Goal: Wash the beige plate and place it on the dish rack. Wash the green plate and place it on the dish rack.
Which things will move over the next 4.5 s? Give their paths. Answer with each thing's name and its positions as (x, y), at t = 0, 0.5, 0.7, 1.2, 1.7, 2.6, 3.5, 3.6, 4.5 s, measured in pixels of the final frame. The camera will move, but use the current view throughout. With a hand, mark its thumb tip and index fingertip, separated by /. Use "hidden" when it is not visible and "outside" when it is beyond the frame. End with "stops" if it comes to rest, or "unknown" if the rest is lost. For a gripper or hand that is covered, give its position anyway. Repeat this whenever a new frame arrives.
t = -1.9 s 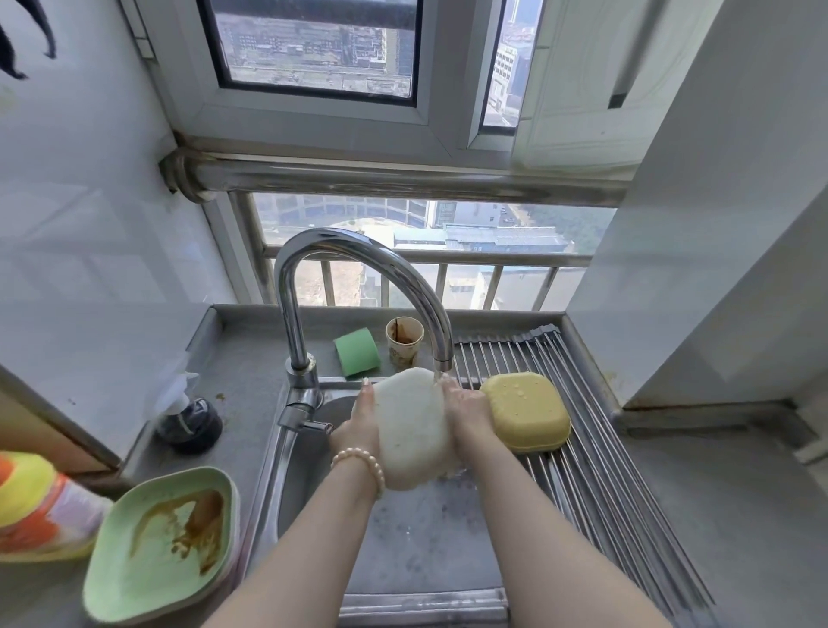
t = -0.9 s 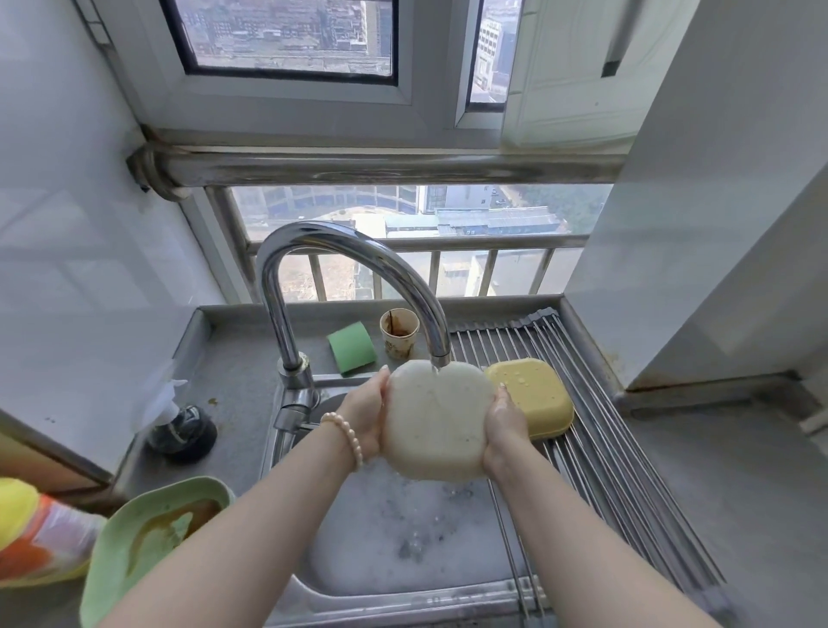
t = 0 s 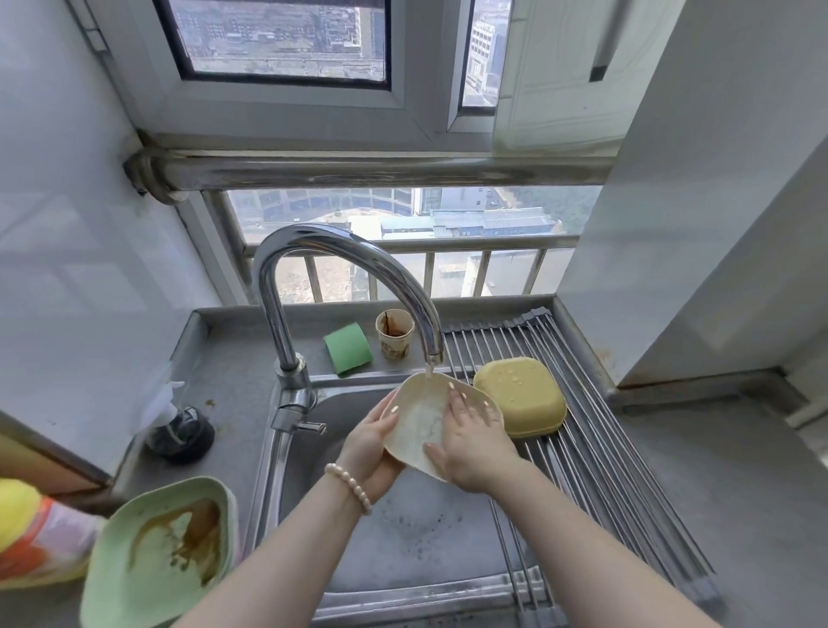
beige square plate: (436, 423) (444, 411) (424, 411) (430, 427) (424, 427) (454, 453) (529, 373) (522, 386) (523, 396)
left hand: (401, 414)/(414, 391) (384, 379)/(417, 392) (373, 376)/(403, 399) (384, 408)/(400, 424) (377, 414)/(397, 392) (349, 376)/(348, 400) (270, 473)/(261, 478) (268, 471)/(260, 475) (161, 526)/(159, 529)
right hand: (427, 438)/(447, 392) (389, 442)/(382, 381) (392, 486)/(364, 437) (450, 421)/(457, 396) (449, 435)/(450, 451) (474, 442)/(457, 422) (554, 370)/(560, 383) (553, 381)/(558, 383) (192, 534)/(240, 535)

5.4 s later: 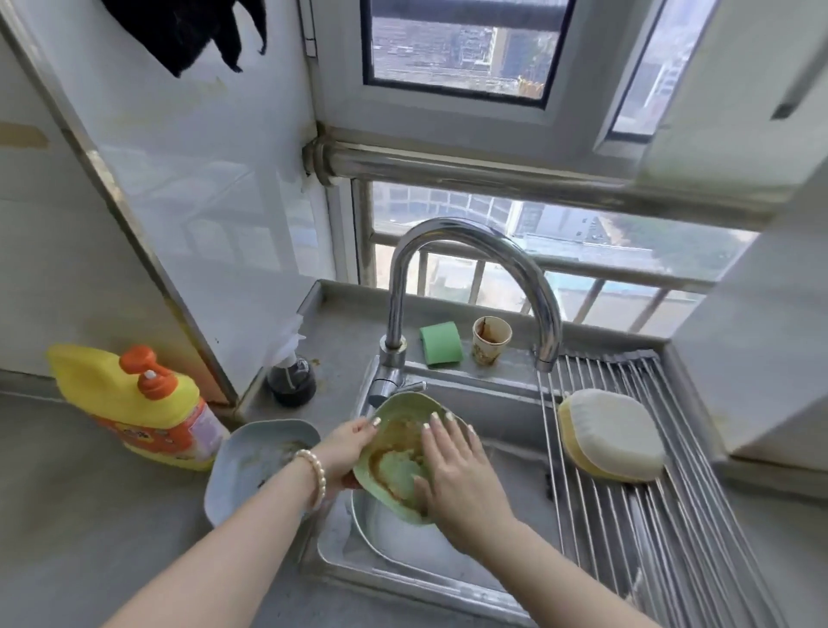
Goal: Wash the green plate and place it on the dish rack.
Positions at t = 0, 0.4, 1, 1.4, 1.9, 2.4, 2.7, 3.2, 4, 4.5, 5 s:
green square plate: (406, 457) (500, 445) (501, 450) (517, 440) (496, 438) (513, 439) (499, 434) (486, 440) (475, 432) (468, 446) (474, 424)
left hand: (379, 421)/(390, 432) (448, 417)/(466, 423) (453, 422)/(472, 427) (466, 417)/(487, 421) (444, 413)/(460, 414) (461, 416)/(480, 420) (453, 395)/(469, 395) (451, 418)/(458, 406) (446, 439)/(449, 411) (439, 421)/(449, 418) (437, 417)/(445, 408)
right hand: (414, 480)/(431, 460) (439, 449)/(443, 421) (474, 460)/(504, 433) (457, 441)/(481, 410) (439, 473)/(438, 443) (447, 462)/(451, 426) (511, 528)/(516, 499) (531, 511)/(522, 478) (518, 491)/(508, 476) (515, 492)/(505, 491) (459, 488)/(453, 492)

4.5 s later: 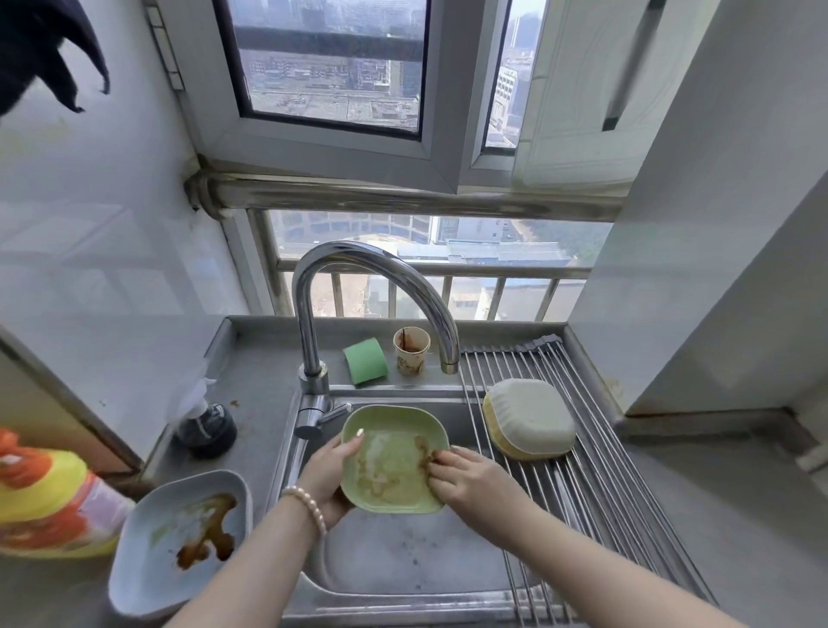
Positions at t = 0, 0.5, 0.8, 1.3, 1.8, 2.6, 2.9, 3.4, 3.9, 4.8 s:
green square plate: (395, 458) (396, 437) (399, 437) (412, 457) (441, 458) (410, 474) (418, 478) (414, 463) (419, 450) (397, 443)
left hand: (365, 440)/(375, 435) (362, 437)/(370, 426) (372, 434)/(383, 427) (365, 431)/(388, 432) (381, 429)/(429, 453) (367, 459)/(374, 442) (377, 453)/(391, 444) (384, 466)/(385, 426) (387, 419)/(405, 441) (349, 422)/(364, 433)
right hand: (449, 492)/(439, 494) (392, 502)/(386, 508) (444, 503)/(440, 462) (428, 496)/(439, 485) (376, 530)/(372, 475) (439, 544)/(458, 545) (413, 547)/(398, 452) (437, 504)/(433, 496) (437, 379)/(429, 392) (402, 441)/(413, 389)

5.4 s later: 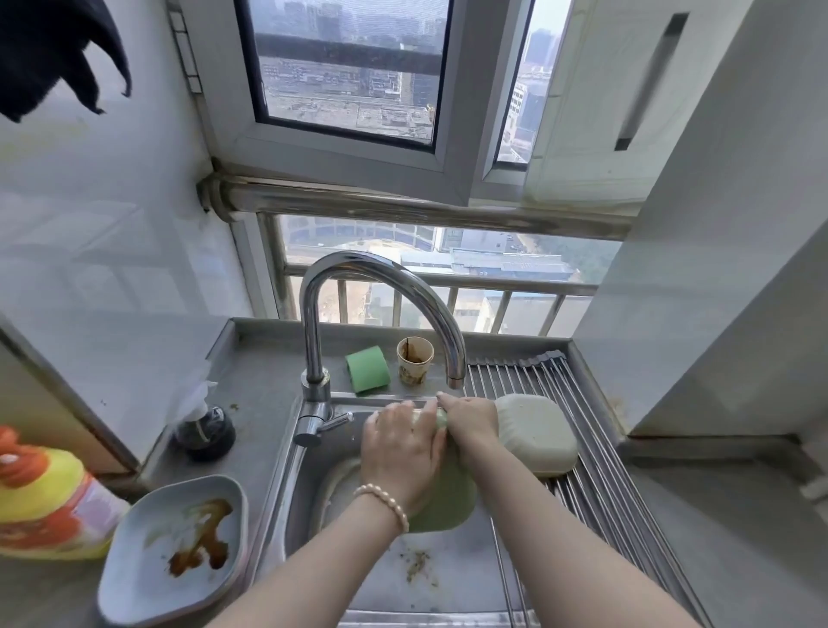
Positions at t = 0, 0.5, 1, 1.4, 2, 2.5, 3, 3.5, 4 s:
green square plate: (442, 477) (433, 477) (399, 454) (412, 465) (407, 466) (414, 466) (392, 514) (382, 511) (435, 466)
chrome faucet lever handle: (335, 422) (335, 422) (335, 422) (335, 422) (335, 422) (335, 422) (335, 422) (328, 433) (326, 436)
left hand: (441, 426)/(429, 420) (396, 407)/(409, 430) (365, 456)/(387, 449) (401, 430)/(367, 451) (369, 457)/(380, 450) (365, 440)/(394, 453) (357, 500)/(366, 492) (362, 476)/(373, 488) (397, 467)/(411, 463)
right hand: (433, 395)/(432, 408) (428, 388)/(424, 402) (413, 424)/(430, 402) (455, 398)/(437, 420) (401, 510)/(427, 525) (350, 521)/(348, 473) (374, 439)/(381, 425) (350, 447)/(347, 426) (423, 480)/(451, 467)

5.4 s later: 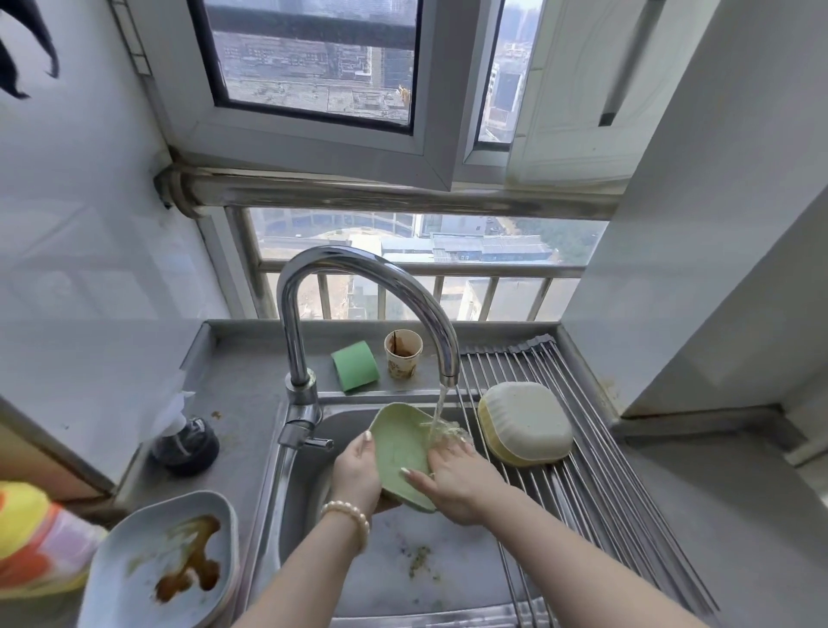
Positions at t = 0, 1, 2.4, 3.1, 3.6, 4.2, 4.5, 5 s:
green square plate: (413, 454) (420, 450) (416, 462) (435, 493) (426, 465) (405, 447) (400, 446) (432, 466)
left hand: (365, 432)/(387, 436) (387, 416)/(393, 412) (360, 424)/(369, 439) (455, 408)/(443, 415) (398, 410)/(401, 426) (365, 424)/(377, 444) (356, 431)/(375, 444) (436, 427)/(380, 416)
right hand: (405, 470)/(425, 436) (425, 467)/(428, 479) (399, 413)/(434, 382) (460, 417)/(449, 428) (442, 384)/(446, 402) (405, 411)/(426, 381) (390, 426)/(413, 389) (454, 396)/(449, 407)

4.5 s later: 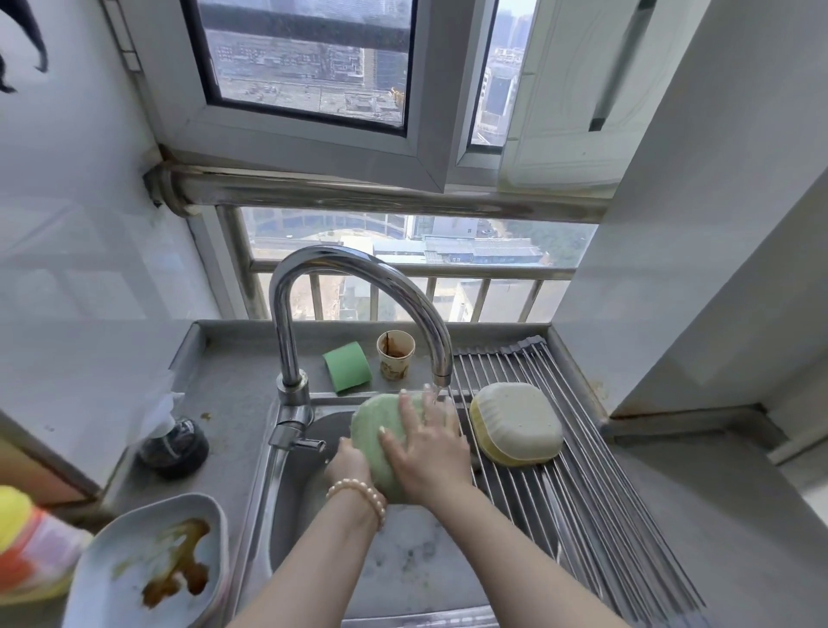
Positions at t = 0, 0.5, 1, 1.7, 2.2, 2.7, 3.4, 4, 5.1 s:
green square plate: (392, 447) (424, 466) (421, 472) (418, 473) (419, 475) (425, 463) (418, 463) (440, 447) (424, 457)
left hand: (348, 432)/(367, 444) (429, 427)/(373, 417) (395, 402)/(392, 423) (398, 400)/(394, 421) (384, 414)/(380, 443) (386, 409)/(381, 431) (388, 399)/(389, 424) (435, 401)/(392, 388) (375, 409)/(376, 424)
right hand: (382, 426)/(405, 390) (447, 396)/(441, 408) (439, 398)/(436, 417) (435, 388)/(432, 411) (414, 397)/(433, 404) (402, 405)/(418, 420) (440, 393)/(430, 411) (472, 401)/(463, 405) (388, 415)/(403, 388)

